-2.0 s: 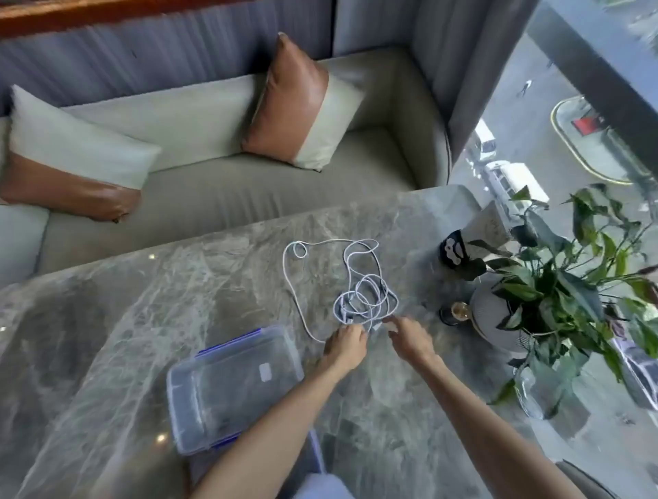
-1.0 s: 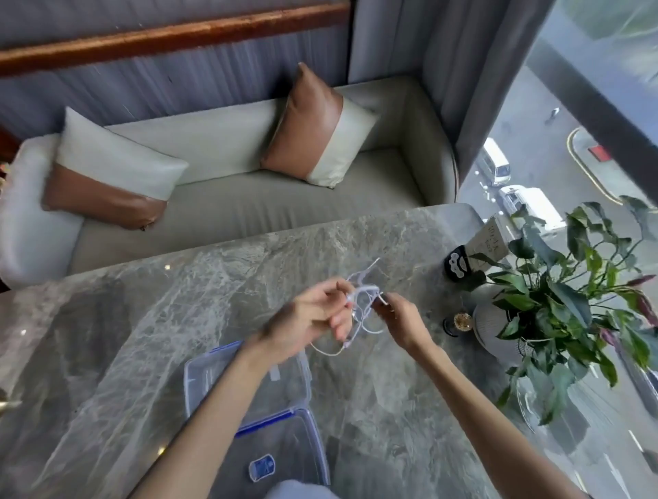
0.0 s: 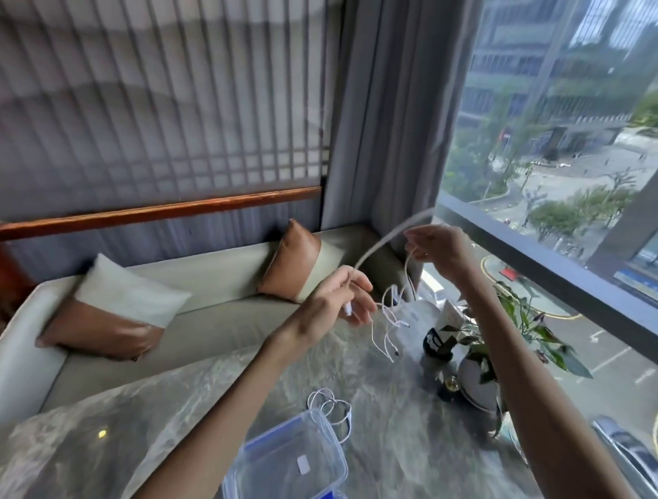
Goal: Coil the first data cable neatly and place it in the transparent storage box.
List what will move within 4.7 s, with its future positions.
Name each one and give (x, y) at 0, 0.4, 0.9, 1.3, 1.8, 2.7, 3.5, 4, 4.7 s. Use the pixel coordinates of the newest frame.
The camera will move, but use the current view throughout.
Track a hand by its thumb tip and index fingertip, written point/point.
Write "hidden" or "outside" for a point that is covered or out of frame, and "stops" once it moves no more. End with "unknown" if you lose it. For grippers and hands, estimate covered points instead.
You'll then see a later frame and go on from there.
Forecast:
white data cable: (403, 228) (450, 254) (476, 280) (447, 252) (454, 211) (409, 206) (437, 217) (380, 221) (382, 197)
white data cable: (389, 324) (372, 371) stops
left hand: (354, 298)/(370, 292) (418, 314)/(414, 319) (392, 312)/(391, 290) (452, 254)/(466, 259) (423, 246)/(430, 257) (417, 203)/(425, 198) (460, 224)/(475, 213) (384, 212)/(397, 199) (379, 164)/(407, 168)
right hand: (418, 236)/(412, 231) (437, 212)/(433, 201) (480, 227)/(473, 226) (462, 222)/(456, 229) (473, 250)/(469, 237) (431, 237)/(424, 246) (454, 162)/(451, 162) (408, 279)/(405, 284) (391, 251)/(384, 264)

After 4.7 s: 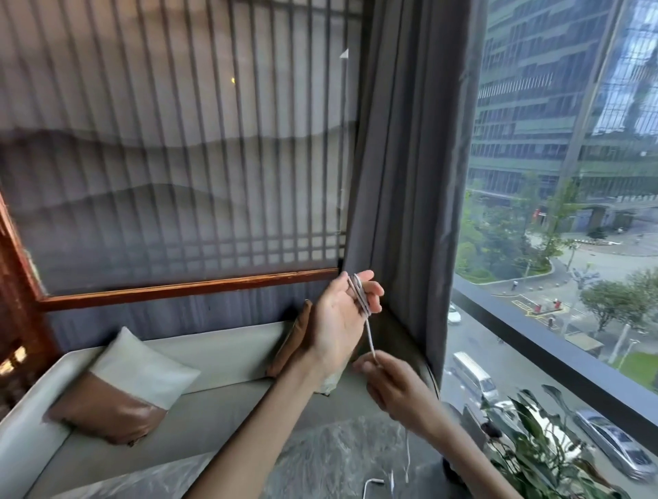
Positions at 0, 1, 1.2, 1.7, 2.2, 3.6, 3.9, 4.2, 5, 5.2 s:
white data cable: (361, 300) (312, 319) (327, 340) (252, 317) (255, 345) (244, 344) (249, 344) (250, 354) (258, 353) (249, 356)
left hand: (348, 275)/(378, 277) (296, 295)/(323, 303) (334, 317)/(353, 348) (230, 296)/(266, 298) (241, 338)/(283, 342) (231, 335)/(251, 345) (241, 353)/(255, 337) (220, 337)/(237, 353) (247, 350)/(245, 340) (251, 352)/(244, 334)
right hand: (364, 362)/(356, 375) (332, 404)/(330, 387) (343, 326)/(340, 325) (263, 417)/(258, 430) (264, 313)/(261, 323) (255, 347)/(238, 355) (261, 346)/(249, 351) (266, 352)/(258, 365) (271, 351)/(267, 359) (259, 355)/(248, 369)

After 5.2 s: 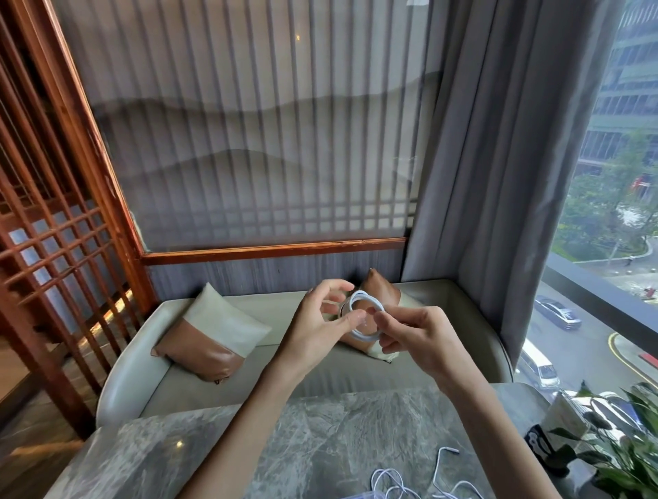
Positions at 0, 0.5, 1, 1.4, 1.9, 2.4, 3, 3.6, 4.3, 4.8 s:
white data cable: (364, 315) (369, 312) (365, 321) (348, 325) (357, 328) (355, 331) (355, 311) (351, 323) (353, 341) (343, 417)
left hand: (365, 311)/(357, 293) (355, 322)/(355, 318) (343, 346)/(340, 355) (339, 306)/(356, 302) (342, 302)/(355, 310) (344, 309)/(357, 315) (348, 300)/(355, 300) (342, 309)/(350, 303) (345, 325)/(357, 323) (308, 419)/(308, 431)
right hand: (375, 314)/(366, 327) (384, 303)/(374, 309) (374, 307)/(372, 313) (358, 315)/(343, 313) (373, 307)/(364, 309) (351, 337)/(340, 325) (360, 314)/(353, 303) (363, 317)/(361, 323) (359, 341)/(349, 329) (350, 421)/(344, 410)

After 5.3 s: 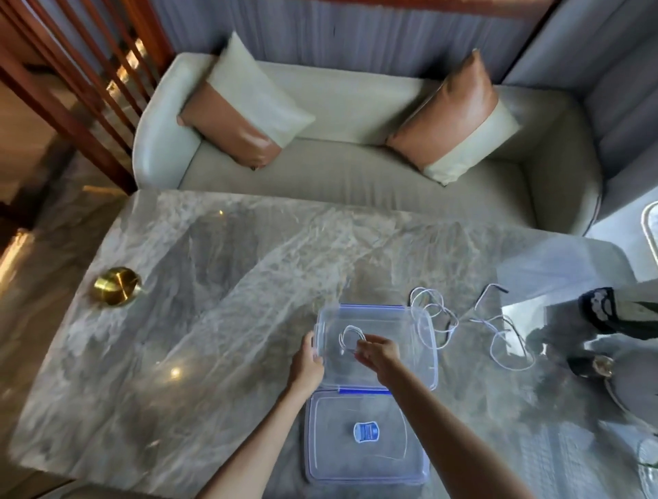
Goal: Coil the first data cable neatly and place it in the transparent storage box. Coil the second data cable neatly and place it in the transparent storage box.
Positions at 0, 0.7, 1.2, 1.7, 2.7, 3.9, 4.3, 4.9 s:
white data cable: (353, 340) (338, 321) (338, 321) (338, 321) (338, 321) hidden hidden hidden
white data cable: (501, 331) (501, 331) (501, 331) (532, 326) outside hidden hidden hidden
left hand: (317, 360)/(312, 336) (320, 347)/(311, 320) (459, 288)/(474, 283) (481, 287)/(493, 289) outside unknown
right hand: (357, 348)/(356, 341) (352, 326)/(346, 324) (507, 298)/(500, 304) (490, 303)/(490, 308) outside unknown

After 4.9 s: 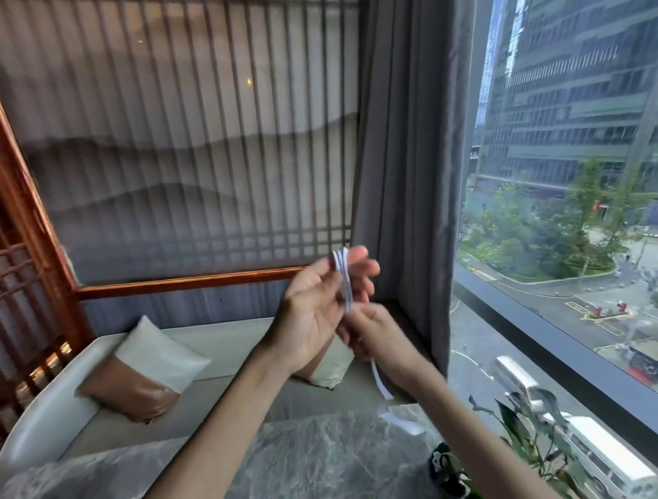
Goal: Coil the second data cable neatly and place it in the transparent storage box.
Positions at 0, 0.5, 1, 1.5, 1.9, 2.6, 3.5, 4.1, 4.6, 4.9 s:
white data cable: (343, 278) (357, 304) (317, 313) (304, 304) (325, 325) (358, 329) (355, 326) (363, 328) (363, 342) (363, 334)
left hand: (342, 274)/(366, 255) (356, 316)/(379, 298) (318, 300)/(334, 301) (301, 296)/(318, 288) (324, 309)/(340, 331) (347, 308)/(358, 324) (334, 307)/(349, 307) (352, 313)/(359, 320) (375, 333)/(369, 339) (366, 323)/(363, 331)
right hand: (336, 313)/(345, 334) (359, 259)/(358, 266) (330, 338)/(325, 330) (322, 347)/(316, 357) (324, 352)/(323, 343) (357, 324)/(356, 320) (370, 306)/(368, 304) (380, 307)/(378, 306) (376, 311)/(369, 314) (365, 317)/(360, 314)

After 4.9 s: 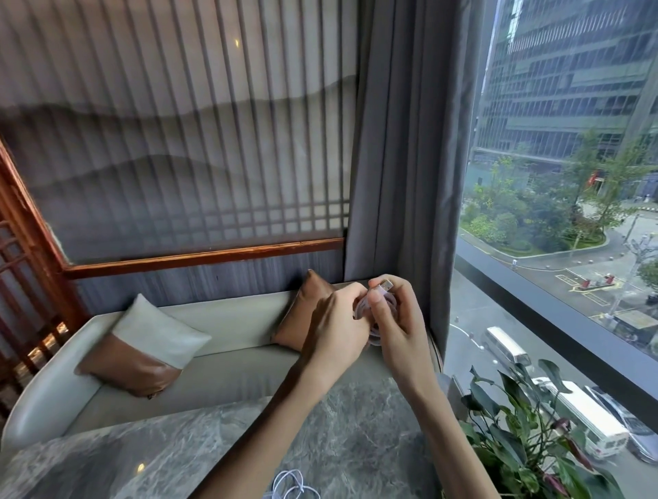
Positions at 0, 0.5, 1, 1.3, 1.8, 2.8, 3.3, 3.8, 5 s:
white data cable: (375, 309) (372, 319) (381, 318) (388, 322) (384, 327) (380, 312) (366, 327) (363, 338) (363, 350)
left hand: (376, 298)/(372, 305) (367, 316)/(381, 314) (370, 318)/(389, 310) (376, 333)/(378, 327) (376, 341)/(374, 342) (365, 302)/(381, 277) (347, 298)/(372, 306) (342, 309)/(363, 320) (353, 330)/(361, 330)
right hand: (374, 291)/(370, 288) (372, 280)/(362, 288) (379, 274)/(371, 283) (383, 276)/(377, 287) (405, 287)/(394, 292) (394, 288)/(389, 288) (385, 301)/(380, 304) (379, 314)/(364, 327) (355, 357)/(349, 338)

